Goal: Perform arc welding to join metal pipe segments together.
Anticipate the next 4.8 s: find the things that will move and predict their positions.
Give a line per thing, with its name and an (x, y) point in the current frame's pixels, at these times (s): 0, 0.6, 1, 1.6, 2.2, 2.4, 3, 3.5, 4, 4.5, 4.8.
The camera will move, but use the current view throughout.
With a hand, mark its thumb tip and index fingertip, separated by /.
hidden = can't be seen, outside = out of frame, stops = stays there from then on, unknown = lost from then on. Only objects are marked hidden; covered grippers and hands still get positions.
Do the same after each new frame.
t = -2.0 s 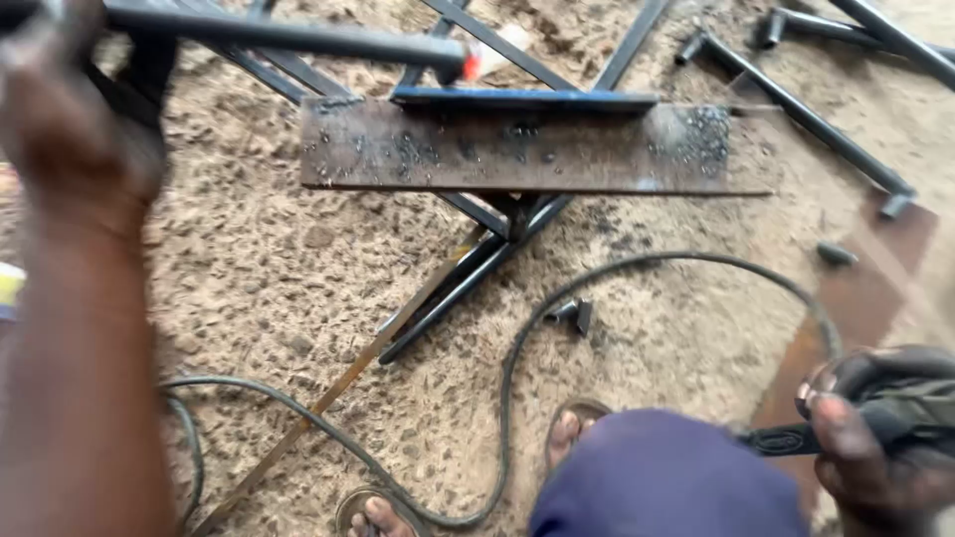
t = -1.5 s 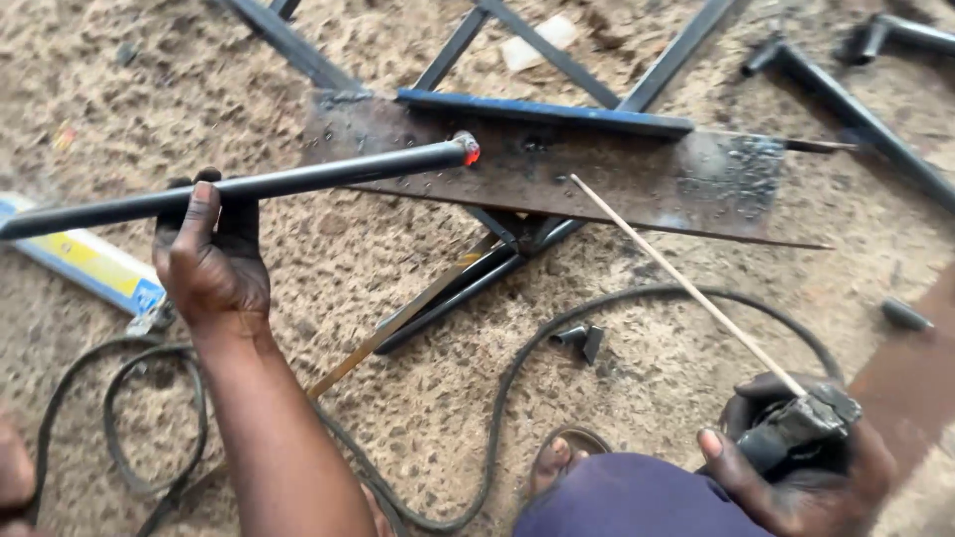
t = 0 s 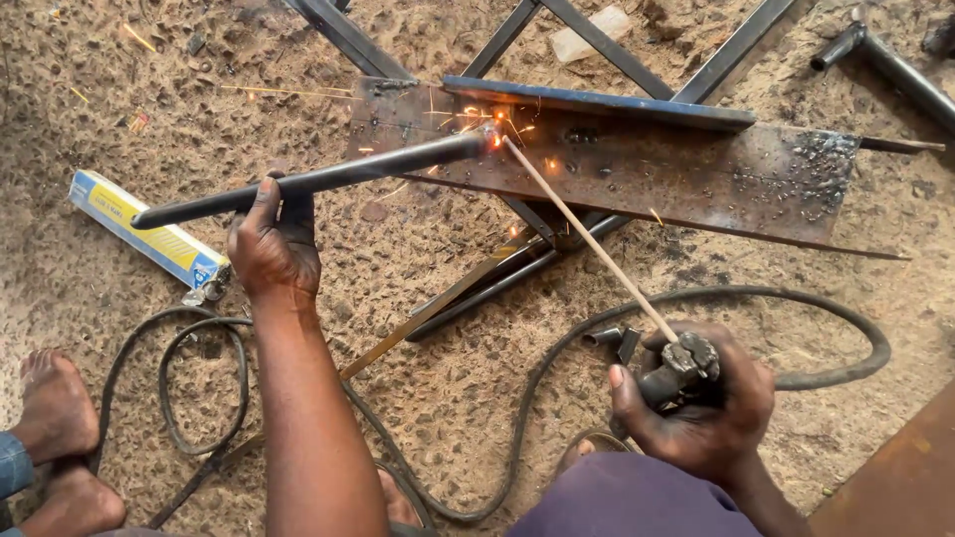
steel pipe with short elbow ends: (313, 180) (312, 178) (324, 170) (324, 177) (301, 177) (294, 175) (308, 171) (314, 174) (296, 174) (284, 175) (249, 187)
welding electrode holder with rod: (680, 373) (679, 379) (682, 377) (705, 386) (711, 403) (698, 404) (688, 396) (725, 400) (700, 386) (635, 320) (658, 318)
left hand: (263, 181)/(263, 176) (272, 180)/(269, 172) (271, 172)/(268, 172) (275, 177)/(273, 179) (261, 171)/(255, 165) (259, 169)/(253, 163) (274, 162)/(262, 160) (268, 165)/(268, 163) (241, 160)/(254, 173) (239, 163)/(244, 178) (224, 165)/(227, 183)
right hand: (617, 377)/(669, 328) (620, 373)/(655, 347) (627, 379)/(657, 350) (641, 387)/(714, 321) (647, 409)/(716, 354) (638, 412)/(697, 360) (632, 394)/(665, 372) (657, 396)/(705, 366) (639, 389)/(713, 338) (583, 323)/(615, 302) (606, 321)/(641, 308)

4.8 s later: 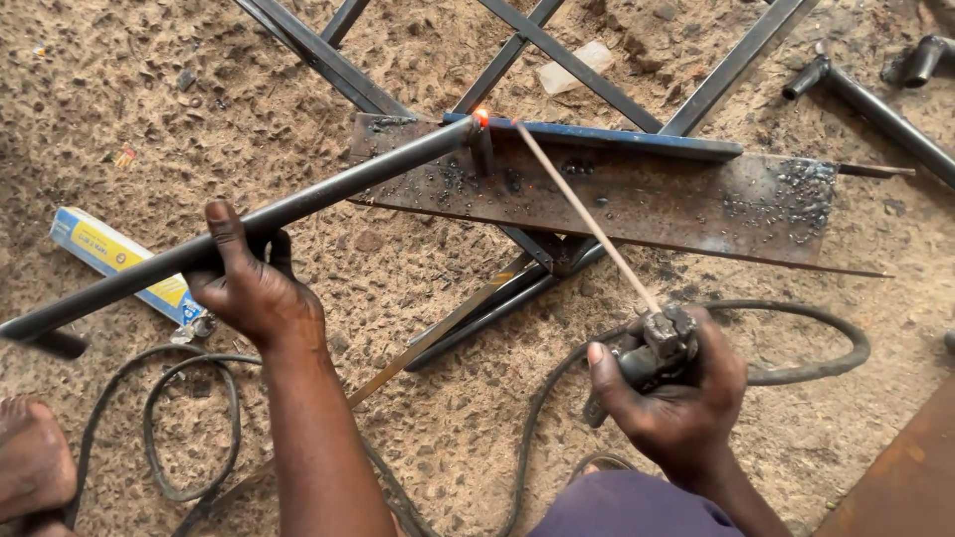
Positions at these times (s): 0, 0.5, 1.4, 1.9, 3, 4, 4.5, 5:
steel pipe with short elbow ends: (242, 231) (242, 230) (238, 233) (239, 236) (240, 238) (260, 219) (232, 218) (212, 230)
welding electrode holder with rod: (652, 351) (640, 347) (647, 342) (652, 338) (666, 346) (728, 359) (769, 372) (787, 375)
left hand: (216, 212)/(219, 227) (212, 212)/(205, 225) (211, 217)/(209, 227) (211, 216)/(203, 229) (214, 221)/(200, 235) (254, 216)/(234, 212) (200, 212)/(180, 219) (183, 198)/(170, 221)
right hand: (601, 355)/(634, 341) (589, 352)/(619, 334) (598, 352)/(628, 345) (599, 353)/(629, 330) (612, 353)/(643, 337) (667, 358)/(689, 341) (714, 358)/(742, 345) (732, 358)/(763, 346)

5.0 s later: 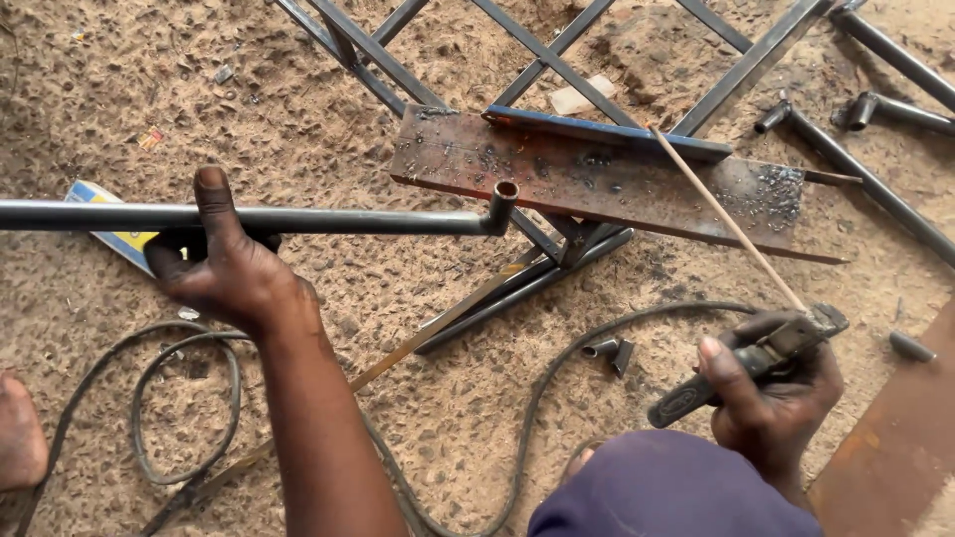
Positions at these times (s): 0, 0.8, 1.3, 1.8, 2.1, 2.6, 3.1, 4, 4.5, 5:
steel pipe with short elbow ends: (224, 219) (302, 196) (276, 183) (369, 85) (327, 81) (308, 98) (318, 110) (335, 97) (341, 105) (237, 193)
welding electrode holder with rod: (761, 361) (824, 381) (869, 433) (750, 395) (641, 346) (613, 315) (592, 323) (589, 323) (581, 336) (611, 360)
left hand: (206, 182)/(176, 208) (339, 173)/(320, 185) (383, 202)/(346, 181) (390, 113)/(361, 84) (372, 127)/(344, 88) (351, 132)/(332, 92) (364, 129)/(346, 88) (359, 135)/(336, 91) (370, 145)/(348, 104) (327, 215)/(312, 193)
right hand: (715, 348)/(739, 338) (777, 363)/(802, 353) (776, 440)/(834, 389) (683, 425)/(722, 370) (600, 372)/(627, 339) (571, 337)/(605, 309) (562, 333)/(582, 310) (567, 337)/(595, 312) (556, 345)/(583, 323) (578, 369)/(607, 336)

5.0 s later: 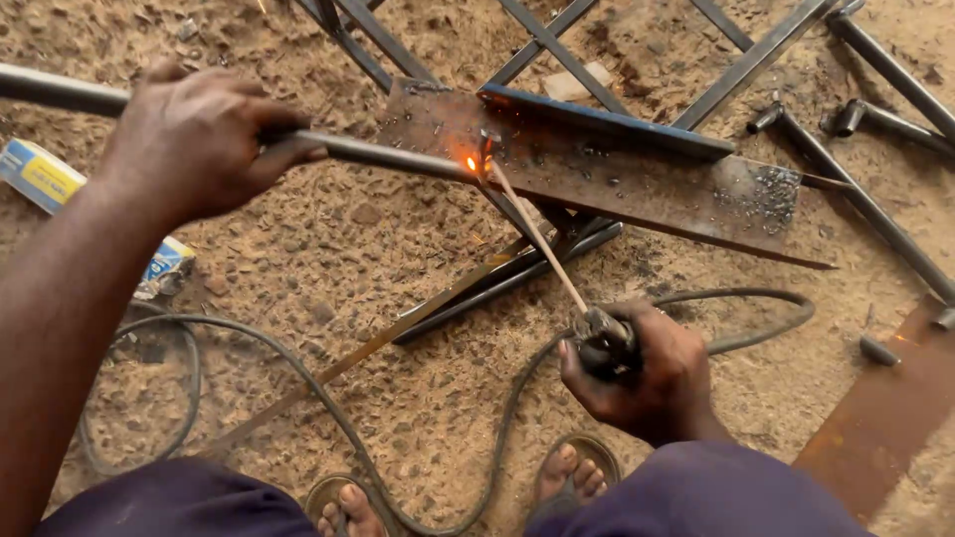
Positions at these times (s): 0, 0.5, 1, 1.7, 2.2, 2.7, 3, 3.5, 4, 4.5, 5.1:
steel pipe with short elbow ends: (209, 119) (203, 172) (203, 165) (213, 171) (222, 179) (230, 182) (231, 183) (258, 193) (264, 201) (280, 208) (359, 223)
welding electrode holder with rod: (603, 343) (607, 364) (596, 359) (604, 365) (597, 370) (606, 375) (604, 374) (615, 373) (617, 376) (614, 380) (673, 380)
left hand: (312, 157)/(296, 131) (322, 204)/(297, 180) (333, 199)/(318, 181) (334, 201)/(312, 183) (343, 205)/(323, 179) (344, 205)/(325, 189) (341, 204)/(327, 186) (342, 207)/(328, 199) (343, 214)/(330, 205) (349, 209)/(342, 195) (359, 229)/(349, 244)
right hand: (568, 349)/(601, 318) (578, 366)/(603, 334) (570, 363)/(590, 334) (579, 368)/(604, 337) (568, 375)/(592, 350) (579, 376)/(604, 348) (574, 378)/(603, 356) (587, 376)/(612, 346) (586, 379)/(611, 345) (580, 384)/(607, 357) (629, 386)/(665, 368)

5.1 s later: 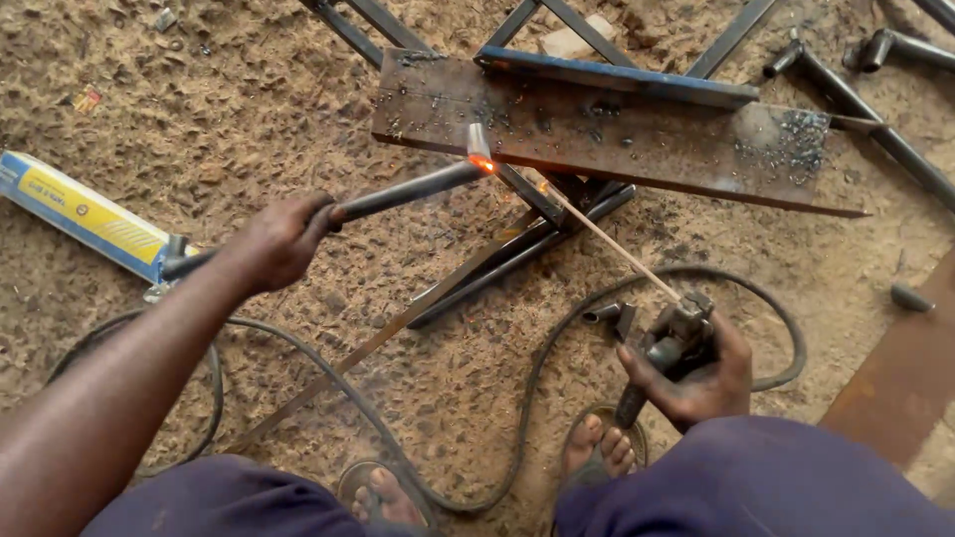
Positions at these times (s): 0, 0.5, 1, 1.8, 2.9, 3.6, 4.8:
steel pipe with short elbow ends: (337, 213) (355, 218) (354, 219) (357, 222) (353, 222) stops
welding electrode holder with rod: (668, 346) (634, 348) (624, 347) (632, 340) (623, 334) (606, 324) (622, 312)
left hand: (337, 220)/(330, 235) (366, 235)/(338, 235) (368, 235)/(339, 234) (372, 238)/(352, 239) (371, 239)/(355, 234) (378, 242)/(383, 213) (360, 247)/(337, 266)
right hand: (625, 357)/(660, 335) (587, 363)/(621, 322) (578, 359)/(614, 321) (585, 352)/(619, 319) (574, 346)/(613, 316) (554, 340)/(590, 313) (568, 324)/(604, 306)

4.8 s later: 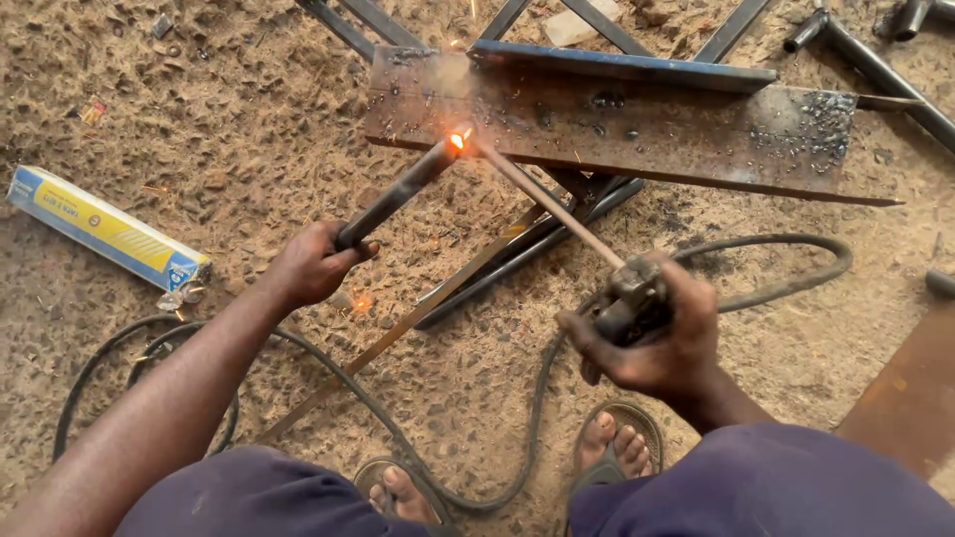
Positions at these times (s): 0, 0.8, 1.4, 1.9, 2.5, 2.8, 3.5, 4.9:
steel pipe with short elbow ends: (358, 230) (355, 232) (352, 231) (350, 232) (350, 238) (349, 235) (350, 238) (293, 239)
welding electrode holder with rod: (628, 301) (623, 305) (596, 291) (589, 283) (617, 281) (623, 288) (614, 291) (609, 334)
left hand: (372, 251)/(352, 271) (370, 247)/(354, 268) (369, 247)/(349, 271) (370, 247)/(350, 269) (368, 250)/(347, 266) (369, 248)/(350, 267) (371, 249)/(348, 271) (325, 240)/(301, 255)
right hand: (572, 317)/(609, 295) (572, 316)/(607, 288) (543, 312)/(589, 285) (538, 304)/(580, 274) (559, 303)/(599, 273) (566, 310)/(606, 276) (561, 311)/(602, 289) (592, 341)/(616, 306)

